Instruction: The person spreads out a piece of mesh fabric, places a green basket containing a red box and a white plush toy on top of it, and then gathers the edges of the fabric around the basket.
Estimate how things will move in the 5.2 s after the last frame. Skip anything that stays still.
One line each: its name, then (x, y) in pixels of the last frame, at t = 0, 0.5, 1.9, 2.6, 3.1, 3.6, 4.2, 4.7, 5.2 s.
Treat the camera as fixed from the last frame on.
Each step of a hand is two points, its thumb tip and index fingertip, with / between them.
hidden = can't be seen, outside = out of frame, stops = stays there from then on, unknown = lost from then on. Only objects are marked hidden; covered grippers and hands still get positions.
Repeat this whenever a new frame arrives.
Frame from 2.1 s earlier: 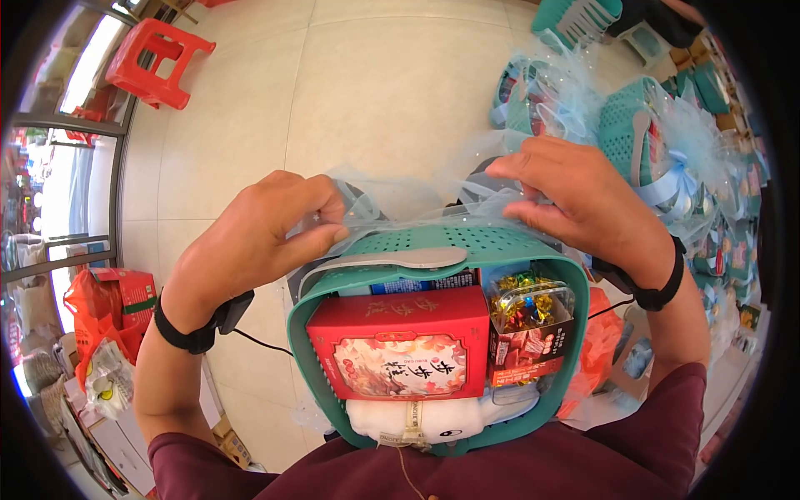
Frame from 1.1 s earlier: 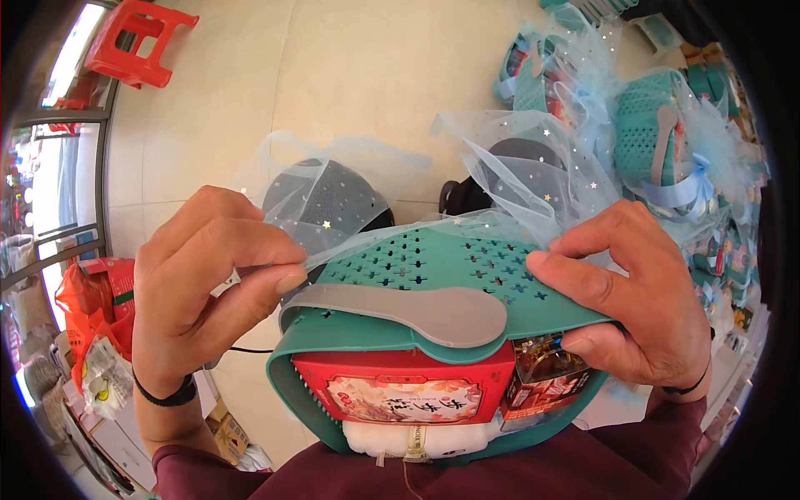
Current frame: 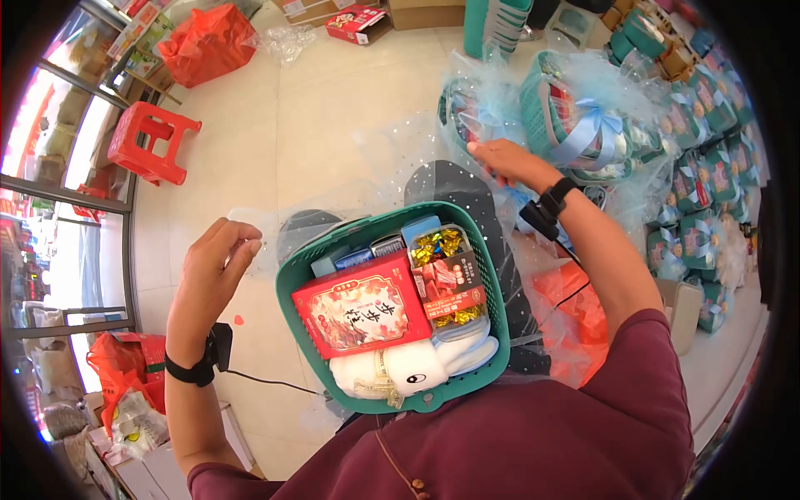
light blue sparkly mesh fabric: (450, 187) (464, 182) (417, 202) (529, 210) (608, 258) (546, 314) (546, 267) (580, 269) (583, 277)
left hand: (254, 245)/(250, 240) (258, 249)/(254, 248) (212, 261)/(221, 263) (202, 289)/(211, 291) (396, 190)/(394, 144) (459, 213)/(476, 185) (432, 254)/(441, 195) (468, 276)/(458, 247) (478, 244)/(424, 206)
right hand: (472, 153)/(482, 167) (511, 129)/(503, 140) (488, 193)/(487, 190) (592, 155)/(582, 157) (682, 320)/(667, 287) (640, 371)/(633, 340) (626, 256)/(613, 243) (693, 186)/(665, 190) (671, 250)/(665, 239)

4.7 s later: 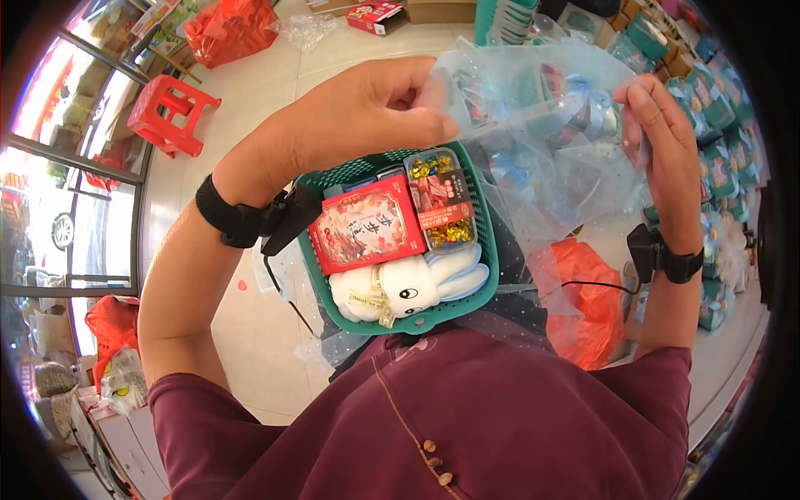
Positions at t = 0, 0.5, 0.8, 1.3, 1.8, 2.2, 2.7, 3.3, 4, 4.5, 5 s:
light blue sparkly mesh fabric: (544, 144) (548, 151) (544, 148) (550, 178) (556, 140) (523, 160) (479, 181) (486, 169) (487, 156) (496, 162) (461, 153)
left hand: (447, 129)/(442, 122) (451, 101)/(415, 84) (440, 65)/(394, 61) (394, 125)/(383, 103) (427, 44)/(417, 63) (429, 129)/(429, 96) (426, 158)/(417, 133) (410, 164)/(414, 135) (439, 160)/(435, 156) (442, 183)/(450, 141) (427, 148)/(419, 150)
right hand: (636, 87)/(616, 99) (632, 146)/(631, 148) (632, 194)/(638, 198) (653, 163)/(651, 182) (662, 178)/(655, 190) (573, 227)/(559, 227) (440, 140)/(429, 124) (531, 253)/(526, 240) (494, 269)/(486, 220) (540, 209)/(516, 210) (507, 201)/(492, 161)

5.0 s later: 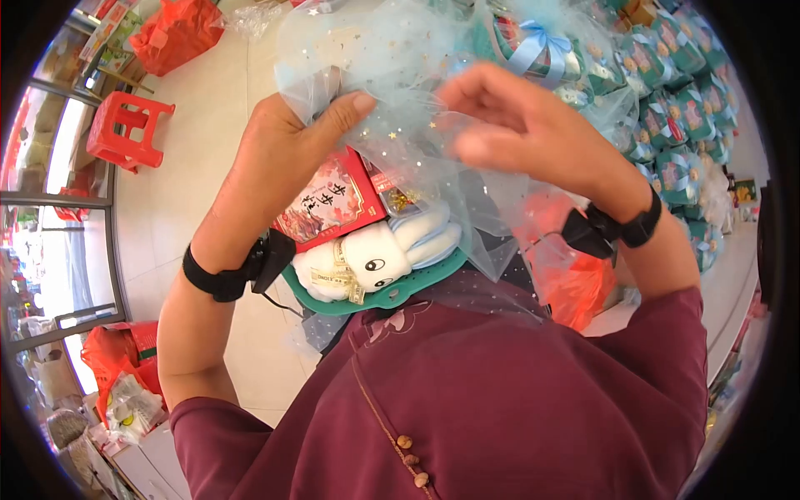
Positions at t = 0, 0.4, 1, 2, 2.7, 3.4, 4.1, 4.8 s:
green gift basket with gray handle: (369, 219) (369, 219) (369, 219) (369, 219) (369, 219) (369, 219) (369, 219) (345, 203)
light blue sparkly mesh fabric: (406, 100) (436, 133) (411, 136) (418, 180) (397, 158) (424, 110) (453, 114) (503, 181)
left hand: (365, 100)/(360, 106) (387, 137)/(376, 98) (375, 166)/(373, 141) (395, 238)/(371, 159) (323, 201)/(336, 195) (316, 122)/(312, 76) (388, 164)/(367, 87) (427, 214)/(450, 143)
right hand: (462, 139)/(442, 104) (501, 235)/(482, 224) (497, 58)/(468, 42) (412, 179)/(379, 116) unknown

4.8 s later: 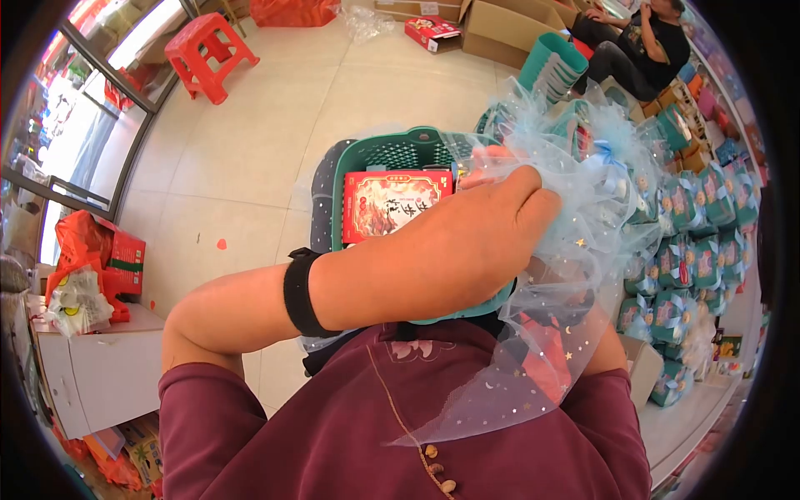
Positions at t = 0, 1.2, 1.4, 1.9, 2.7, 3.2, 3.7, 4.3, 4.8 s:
green gift basket with gray handle: (422, 219) (395, 229) (397, 233) (401, 230) (419, 219) (430, 220) stops
light blue sparkly mesh fabric: (562, 250) (558, 216) (546, 219) (540, 216) (574, 200) (583, 226) (561, 209) (576, 234) (543, 205)
left hand: (508, 251)/(549, 207) (304, 290)/(298, 283) (327, 351)/(323, 327) (290, 296)/(294, 286) (322, 137)/(319, 126) (377, 129)/(370, 129) (318, 186)/(314, 181) (348, 135)/(344, 137) (282, 186)/(268, 184)
right hand: (485, 196)/(481, 163) (484, 170)/(483, 153) (485, 171)/(484, 150) (489, 170)/(488, 146) (500, 183)/(507, 154) (517, 195)/(515, 176) (509, 189)/(511, 169) (509, 197)/(511, 175) (508, 200)/(505, 176)

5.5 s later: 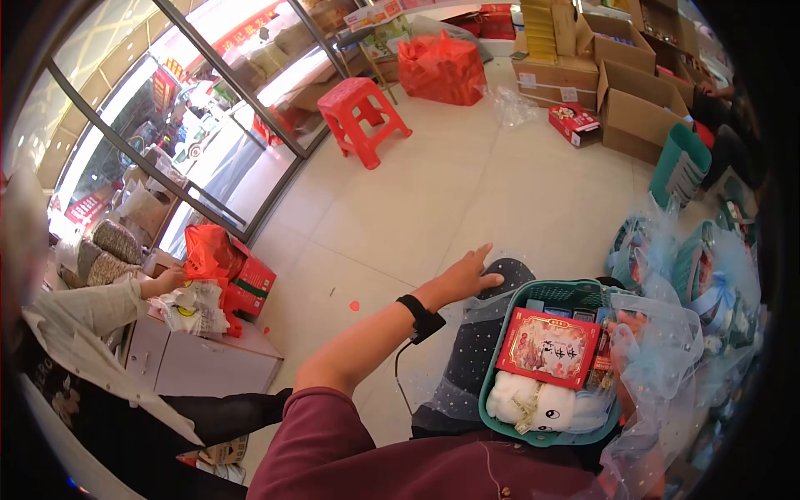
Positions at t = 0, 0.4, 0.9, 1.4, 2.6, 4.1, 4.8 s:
green gift basket with gray handle: (556, 362) (554, 363) (555, 362) (562, 362) (565, 368) (593, 393) (584, 389)
light blue sparkly mesh fabric: (652, 362) (652, 359) (654, 363) (660, 380) (644, 385) (611, 388) (603, 383)
left hand: (500, 275)/(489, 253) (478, 298)/(468, 289) (462, 358)/(451, 343) (417, 335)/(411, 310) (575, 389)/(610, 348) (584, 400)/(613, 371) (588, 387)/(612, 355)
right hand: (618, 342)/(622, 311) (620, 346)/(622, 316) (617, 347)/(619, 320) (620, 349)/(622, 325) (622, 354)/(620, 330) (625, 402)/(640, 369) (632, 395)/(641, 365)

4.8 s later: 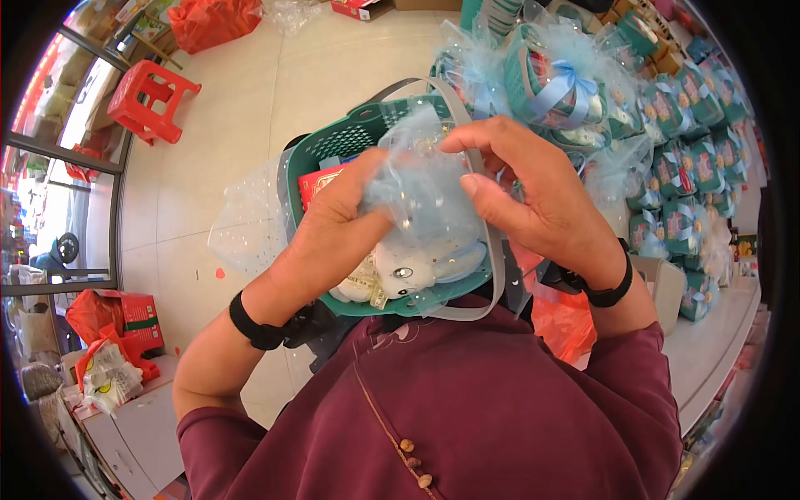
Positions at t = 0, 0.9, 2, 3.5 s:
light blue sparkly mesh fabric: (422, 194) (426, 237) (371, 219) (472, 158)
left hand: (404, 207)/(414, 156) (400, 258)/(419, 155) (324, 217)/(325, 185) (303, 341)/(303, 333)
right hand: (475, 188)/(457, 144) (475, 193)/(436, 146) (451, 288)/(440, 148) (430, 192)/(418, 167)

